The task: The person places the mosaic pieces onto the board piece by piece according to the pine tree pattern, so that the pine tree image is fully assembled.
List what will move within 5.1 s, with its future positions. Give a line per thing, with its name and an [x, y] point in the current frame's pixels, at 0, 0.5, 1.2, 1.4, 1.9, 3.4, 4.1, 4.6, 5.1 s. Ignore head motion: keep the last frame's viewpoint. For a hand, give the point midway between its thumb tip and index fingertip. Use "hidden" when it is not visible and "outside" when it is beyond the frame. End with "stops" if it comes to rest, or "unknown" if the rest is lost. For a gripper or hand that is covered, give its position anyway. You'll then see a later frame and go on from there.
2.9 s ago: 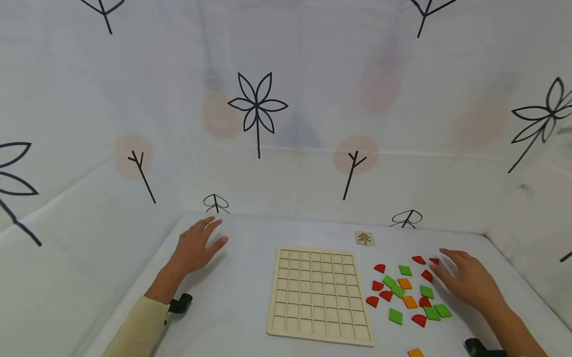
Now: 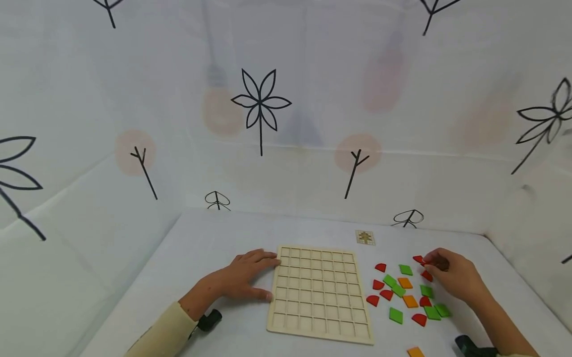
red triangle mosaic piece: [425, 263] [390, 255] [351, 250] [343, 249] [324, 246] [316, 255] stops
right hand: [435, 264] [399, 258] [360, 250] [351, 249] [333, 245] [325, 253] [328, 251] [338, 250] [358, 268]

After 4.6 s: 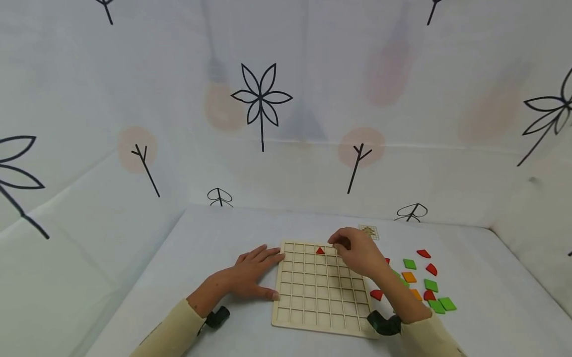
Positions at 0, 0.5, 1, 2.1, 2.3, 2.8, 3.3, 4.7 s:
red quarter-circle mosaic piece: [376, 295] [376, 295] [376, 295] [378, 294] [377, 293] [368, 284] [355, 270] [330, 259]
right hand: [341, 246] [361, 263] [378, 283] [385, 300] [387, 300] [375, 287] [363, 271] [339, 258]

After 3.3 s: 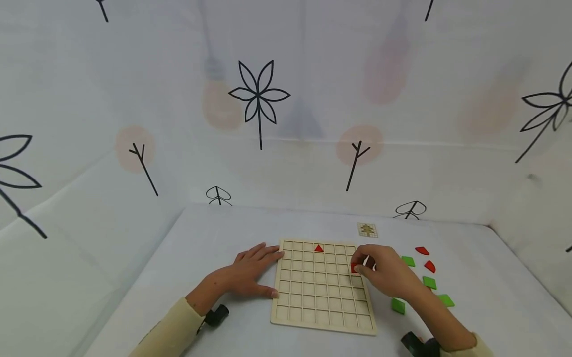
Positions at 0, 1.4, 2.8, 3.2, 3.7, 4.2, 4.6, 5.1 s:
red quarter-circle mosaic piece: [354, 268] [329, 257] stops
red quarter-circle mosaic piece: [383, 258] [383, 258] hidden [380, 258] [379, 258] [371, 256] [359, 254] [341, 252]
right hand: [362, 269] [338, 255] [384, 256] [390, 261] [390, 262] [379, 255] [368, 253] [350, 250]

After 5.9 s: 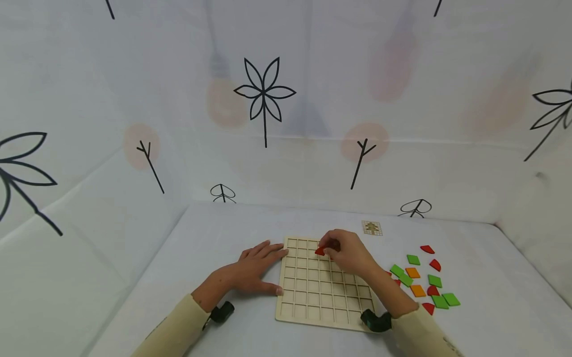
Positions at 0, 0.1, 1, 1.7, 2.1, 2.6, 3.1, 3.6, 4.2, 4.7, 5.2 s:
right hand: [331, 250] [330, 251] [323, 252] [325, 254] [336, 254] [358, 253] [382, 264] [393, 279] [402, 290] stops

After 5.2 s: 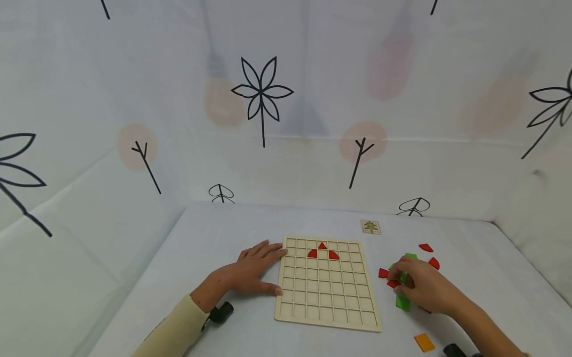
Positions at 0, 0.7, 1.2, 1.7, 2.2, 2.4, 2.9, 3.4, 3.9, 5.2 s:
green square mosaic piece: [404, 278] [404, 278] [403, 277] [403, 280] [400, 281] [392, 276] [369, 264] [350, 254] [334, 248] [323, 254]
right hand: [401, 289] [408, 282] [412, 282] [412, 285] [410, 282] [403, 277] [378, 266] [359, 253] [345, 248] [336, 253]

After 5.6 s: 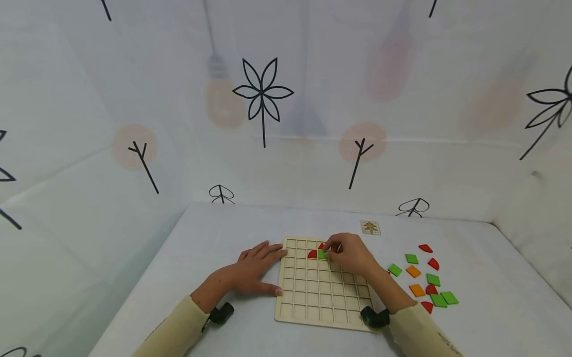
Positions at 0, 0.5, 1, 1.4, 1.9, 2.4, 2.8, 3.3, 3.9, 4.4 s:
red quarter-circle mosaic piece: [383, 274] [383, 274] [383, 274] [380, 271] [374, 268] [369, 262] [361, 261] [351, 259] [346, 265] [345, 267]
right hand: [335, 254] [355, 249] [385, 265] [387, 272] [385, 272] [380, 269] [370, 263] [358, 261] [355, 263] [353, 263]

